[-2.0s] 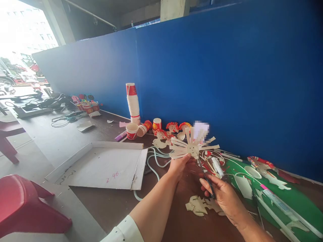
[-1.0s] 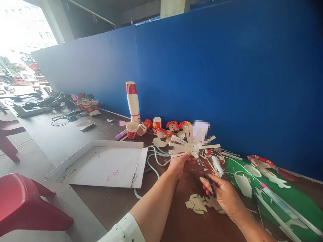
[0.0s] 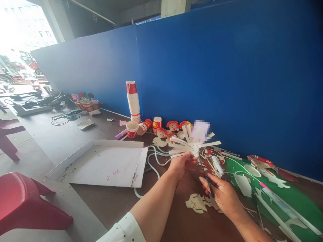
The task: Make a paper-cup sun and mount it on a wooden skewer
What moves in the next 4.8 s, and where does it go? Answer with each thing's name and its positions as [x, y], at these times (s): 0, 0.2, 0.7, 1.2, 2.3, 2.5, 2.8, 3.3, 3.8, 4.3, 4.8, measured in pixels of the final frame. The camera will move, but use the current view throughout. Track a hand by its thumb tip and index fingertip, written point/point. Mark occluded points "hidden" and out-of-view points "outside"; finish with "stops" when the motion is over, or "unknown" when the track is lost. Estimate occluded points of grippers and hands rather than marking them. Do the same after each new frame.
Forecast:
fringed paper-cup sun: [195, 147] [195, 148] [200, 152] [200, 152] [210, 162] [209, 161] [204, 157] [209, 162] [208, 164] [206, 163] [211, 163]
black-handled scissors: [206, 177] [206, 177] [210, 177] [210, 177] [222, 175] [222, 176] [219, 175] [222, 177] [219, 177] [218, 176] [225, 176]
left hand: [192, 152]/[191, 152] [194, 152]/[193, 154] [197, 155]/[196, 157] [196, 155]/[196, 156] [207, 165]/[206, 164] [210, 167]/[208, 167] [206, 163]/[205, 165] [211, 169]/[209, 169] [202, 160]/[199, 159] [200, 158]/[198, 156] [209, 165]/[205, 160]
right hand: [201, 179]/[197, 177] [202, 179]/[199, 178] [204, 177]/[199, 173] [204, 177]/[199, 171] [216, 169]/[218, 165] [214, 171]/[216, 164] [211, 172]/[213, 165] [215, 168]/[216, 165] [212, 171]/[214, 168] [209, 172]/[212, 169] [218, 170]/[220, 166]

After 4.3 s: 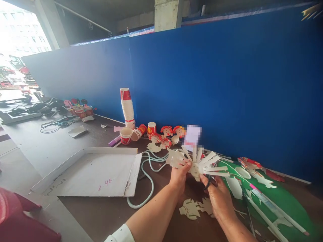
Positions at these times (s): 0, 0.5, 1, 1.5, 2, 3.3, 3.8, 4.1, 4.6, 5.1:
fringed paper-cup sun: [197, 167] [203, 166] [203, 165] [195, 158] [193, 158] [194, 158] [220, 165] [212, 167] [209, 166] [207, 165]
black-handled scissors: [209, 180] [217, 179] [216, 179] [213, 180] hidden hidden [216, 209] stops
wooden skewer: hidden hidden hidden hidden hidden [215, 189] [234, 193] [230, 199] [224, 210] [221, 200]
left hand: [192, 162]/[190, 160] [200, 169]/[197, 164] [203, 169]/[200, 166] [194, 164]/[191, 162] [192, 164]/[189, 162] [193, 164]/[191, 162] [208, 174]/[206, 176] [206, 176]/[200, 178] [204, 178]/[202, 175] [204, 178]/[200, 175]
right hand: [201, 176]/[204, 172] [209, 173]/[211, 170] [207, 173]/[209, 169] [214, 185]/[216, 183] unknown

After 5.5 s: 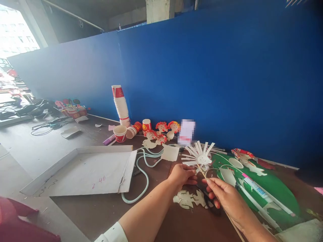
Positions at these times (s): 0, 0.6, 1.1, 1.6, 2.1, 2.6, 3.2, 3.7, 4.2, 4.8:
wooden skewer: [220, 204] [215, 201] [217, 201] [218, 202] [218, 204] [218, 204] [218, 203] [216, 204] [217, 206] [227, 204]
left hand: [198, 170]/[195, 170] [194, 169]/[197, 170] [201, 174]/[197, 172] [195, 167]/[195, 170] [192, 168]/[194, 170] [194, 170]/[195, 170] [195, 168]/[194, 169] [196, 168]/[195, 170] [195, 168]/[194, 169] [191, 159]/[198, 169]
right hand: [207, 179]/[203, 181] [198, 177]/[195, 171] [201, 177]/[198, 169] [202, 177]/[198, 169] [200, 179]/[197, 169] [201, 178]/[197, 168] [202, 179]/[197, 168] [201, 178]/[197, 168] [200, 179]/[196, 168] [208, 180]/[206, 174]

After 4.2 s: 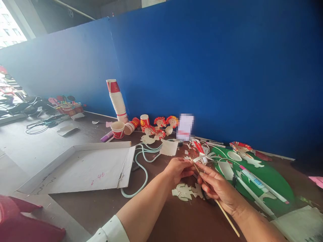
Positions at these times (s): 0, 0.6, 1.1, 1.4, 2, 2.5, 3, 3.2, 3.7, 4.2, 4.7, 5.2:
wooden skewer: [216, 198] [225, 195] [225, 203] [227, 196] [217, 196] [213, 196] [215, 196] [215, 196] [215, 195] [214, 194] [212, 195] [210, 195]
left hand: [194, 162]/[193, 163] [190, 153]/[197, 163] [191, 156]/[195, 159] [193, 158]/[196, 161] [195, 162]/[195, 162] stops
right hand: [199, 172]/[195, 162] [207, 173]/[205, 167] [202, 178]/[197, 171] [208, 173]/[208, 169] [201, 172]/[196, 163] [198, 173]/[195, 163] [200, 171]/[196, 163] [200, 171]/[195, 163] [201, 171]/[196, 162] [200, 171]/[196, 163] [199, 170]/[197, 162] [197, 172]/[194, 162]

